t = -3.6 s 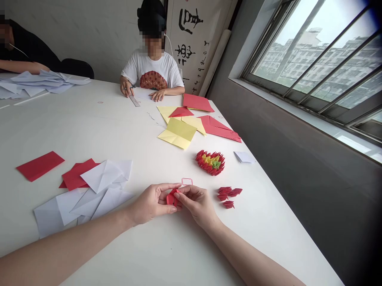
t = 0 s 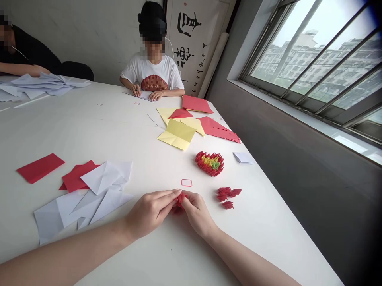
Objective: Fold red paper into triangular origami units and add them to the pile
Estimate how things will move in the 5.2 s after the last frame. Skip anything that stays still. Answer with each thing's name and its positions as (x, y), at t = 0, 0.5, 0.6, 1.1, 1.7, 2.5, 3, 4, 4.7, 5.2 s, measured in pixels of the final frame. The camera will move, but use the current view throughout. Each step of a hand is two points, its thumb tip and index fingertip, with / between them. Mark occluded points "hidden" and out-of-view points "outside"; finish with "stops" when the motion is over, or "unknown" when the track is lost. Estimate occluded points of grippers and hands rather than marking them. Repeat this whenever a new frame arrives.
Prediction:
small folded red origami paper: (179, 200) (171, 189) (170, 188) (173, 194) (172, 201) (171, 205) (172, 205) (173, 194) (171, 200) (171, 201)
left hand: (173, 203)/(186, 192) (172, 187)/(173, 194) (172, 185)/(172, 191) (174, 193)/(174, 195) (172, 192)/(173, 198) (173, 191)/(173, 202) (176, 196)/(173, 201) (174, 190)/(170, 195) (177, 204)/(175, 209) (177, 208)/(177, 210)
right hand: (178, 194)/(175, 208) (183, 189)/(177, 192) (181, 189)/(175, 194) (179, 193)/(170, 200) (175, 198)/(171, 204) (175, 198)/(172, 208) (176, 198)/(170, 211) (176, 195)/(174, 195) (177, 199)/(172, 202) (177, 195)/(175, 201)

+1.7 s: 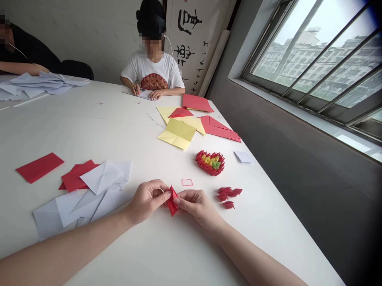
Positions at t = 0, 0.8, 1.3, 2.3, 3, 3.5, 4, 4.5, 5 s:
left hand: (172, 192)/(173, 198) (174, 191)/(173, 202) (176, 196)/(173, 201) (174, 190)/(170, 195) (177, 204)/(175, 209) (177, 208)/(178, 210) (178, 199)/(179, 207) (176, 199)/(169, 214) (177, 201)/(172, 213)
right hand: (175, 198)/(171, 204) (175, 198)/(172, 208) (176, 198)/(171, 211) (176, 195)/(174, 195) (177, 199)/(173, 202) (177, 195)/(175, 201) stops

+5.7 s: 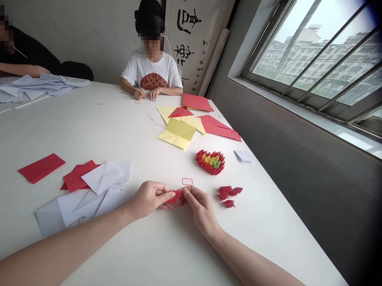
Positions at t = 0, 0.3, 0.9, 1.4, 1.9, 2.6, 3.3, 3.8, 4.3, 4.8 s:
small folded red origami paper: (176, 196) (172, 205) (173, 198) (175, 199) (173, 198) (172, 197) (173, 196) (172, 196) (171, 195) (173, 198)
left hand: (176, 193)/(175, 202) (176, 197)/(171, 212) (174, 193)/(173, 203) (174, 195)/(173, 205) (175, 195)/(174, 205) (176, 196)/(174, 205) (176, 196)/(174, 204) (176, 199)/(173, 207) (176, 197)/(174, 205) (175, 201)/(175, 209)
right hand: (186, 187)/(179, 197) (177, 193)/(179, 203) (176, 202)/(175, 199) (176, 203)/(175, 202) (175, 204)/(173, 204) (176, 197)/(178, 201) (177, 195)/(179, 199) (176, 195)/(179, 200) (178, 193)/(180, 198) (178, 197)/(180, 208)

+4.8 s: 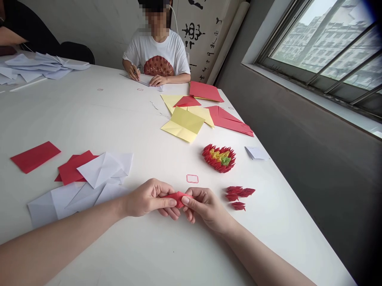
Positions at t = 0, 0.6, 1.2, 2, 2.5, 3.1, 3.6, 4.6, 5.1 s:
left hand: (180, 202)/(179, 210) (179, 192)/(179, 207) (180, 198)/(185, 202) (178, 199)/(177, 209) (179, 201)/(180, 211) (180, 193)/(183, 201) (180, 194)/(181, 203) (179, 194)/(181, 202) (180, 193)/(175, 206)
right hand: (183, 198)/(185, 210) (186, 192)/(180, 196) (185, 202)/(176, 195) (181, 200)/(180, 201) (183, 199)/(179, 203) (186, 195)/(182, 196) (183, 193)/(183, 201) (183, 193)/(184, 203) (187, 200)/(179, 200)

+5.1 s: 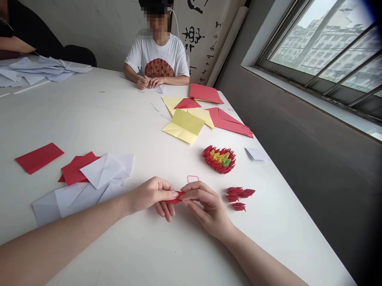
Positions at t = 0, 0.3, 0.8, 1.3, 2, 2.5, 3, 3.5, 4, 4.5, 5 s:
left hand: (182, 193)/(177, 207) (181, 196)/(178, 206) (180, 197)/(176, 202) (180, 199)/(174, 205) (183, 204)/(177, 208) (183, 202)/(179, 209) (182, 204)/(180, 210) (182, 199)/(182, 207) (181, 192)/(179, 200) (179, 189)/(179, 201) (181, 194)/(179, 204)
right hand: (188, 200)/(180, 201) (184, 207)/(178, 206) (183, 196)/(185, 200) (182, 196)/(185, 201) (182, 196)/(189, 198) (183, 197)/(185, 192) (187, 190)/(185, 198) (182, 198)/(178, 201) (185, 196)/(182, 199) (184, 192)/(179, 198) (184, 191)/(180, 200)

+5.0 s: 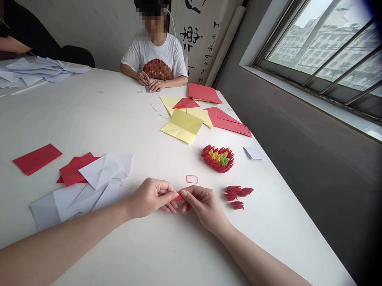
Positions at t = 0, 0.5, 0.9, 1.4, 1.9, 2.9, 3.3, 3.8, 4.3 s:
right hand: (182, 191)/(178, 200) (182, 193)/(174, 194) (182, 195)/(178, 193) (182, 197)/(177, 199) (182, 199)/(179, 203) (182, 194)/(181, 201) (182, 196)/(184, 203) (188, 190)/(181, 194) (183, 203)/(176, 200)

